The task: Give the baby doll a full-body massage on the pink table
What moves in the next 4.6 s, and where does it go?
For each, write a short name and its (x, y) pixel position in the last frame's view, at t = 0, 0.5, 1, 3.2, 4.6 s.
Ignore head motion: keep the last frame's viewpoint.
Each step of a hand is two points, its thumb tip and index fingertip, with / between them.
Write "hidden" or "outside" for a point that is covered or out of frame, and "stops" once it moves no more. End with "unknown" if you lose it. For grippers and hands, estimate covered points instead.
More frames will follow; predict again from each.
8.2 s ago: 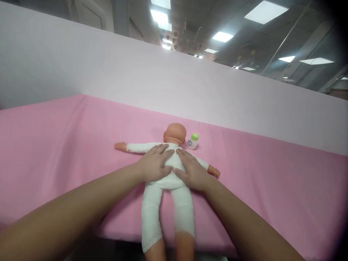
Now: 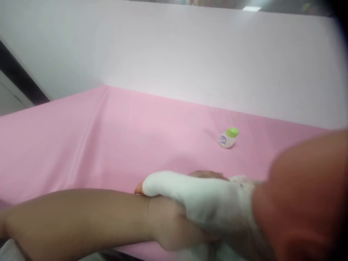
baby doll in white outfit: hidden (214, 188) (205, 181) (196, 168) (196, 168)

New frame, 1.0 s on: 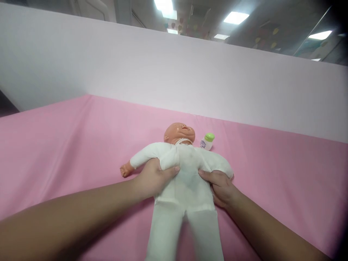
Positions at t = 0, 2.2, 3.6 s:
baby doll in white outfit: (186, 184) (178, 173) (178, 173)
left hand: (180, 167)/(179, 166) (180, 125)/(177, 122) (180, 129)/(177, 123)
right hand: (198, 171)/(191, 173) (184, 128)/(185, 121) (184, 128)/(188, 124)

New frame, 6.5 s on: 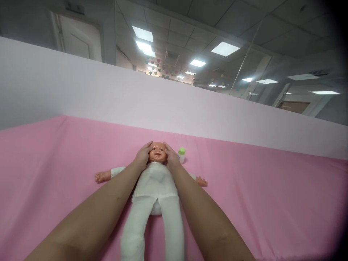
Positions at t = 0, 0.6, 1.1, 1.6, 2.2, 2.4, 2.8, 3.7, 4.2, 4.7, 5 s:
left hand: (154, 146)/(153, 141) (156, 146)/(155, 143) (157, 148)/(154, 143) (155, 146)/(155, 143) (158, 147)/(155, 144) (156, 147)/(155, 144) (155, 149)/(155, 147) (160, 159)/(156, 149) (159, 157)/(154, 153) (153, 152)/(153, 154) (158, 158)/(152, 158)
right hand: (163, 147)/(163, 142) (162, 146)/(164, 145) (162, 148)/(163, 143) (164, 146)/(163, 144) (160, 147)/(164, 144) (164, 146)/(164, 144) (168, 149)/(166, 151) (160, 160)/(167, 151) (161, 158)/(165, 151) (167, 154)/(166, 151) (158, 160)/(165, 153)

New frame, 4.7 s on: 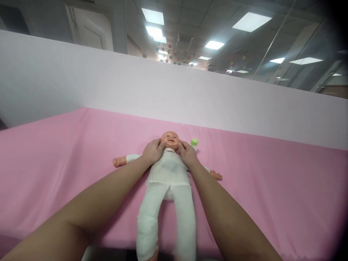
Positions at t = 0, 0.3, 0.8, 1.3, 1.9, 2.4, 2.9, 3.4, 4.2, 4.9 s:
left hand: (165, 141)/(165, 143) (170, 147)/(163, 146) (167, 145)/(162, 146) (165, 143)/(163, 145) (166, 144)/(160, 146) (165, 143)/(161, 145) (168, 146)/(160, 147) (162, 141)/(161, 145) (166, 143)/(161, 144) (170, 147)/(160, 146)
right hand: (178, 143)/(177, 140) (170, 148)/(177, 142) (172, 147)/(177, 144) (173, 146)/(177, 142) (174, 145)/(176, 141) (177, 144)/(177, 142) (171, 147)/(176, 143) (180, 143)/(177, 143) (174, 145)/(177, 144) (169, 148)/(177, 147)

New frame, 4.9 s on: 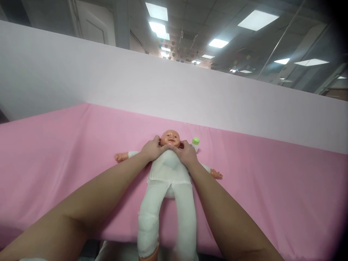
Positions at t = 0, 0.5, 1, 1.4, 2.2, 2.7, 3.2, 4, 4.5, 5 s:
left hand: (171, 146)/(161, 144) (166, 141)/(161, 144) (170, 145)/(161, 143) (169, 144)/(160, 144) (170, 131)/(167, 128) (197, 130)/(196, 136) (186, 124)/(189, 130) (137, 126)/(156, 131) (147, 130)/(169, 135) (132, 125)/(155, 129)
right hand: (171, 146)/(178, 145) (176, 143)/(177, 143) (171, 146)/(178, 145) (171, 145)/(177, 145) (190, 142)/(192, 135) (192, 147)/(192, 135) (191, 148)/(193, 135) (143, 179)/(144, 150) (140, 176)/(147, 143) (142, 182)/(140, 153)

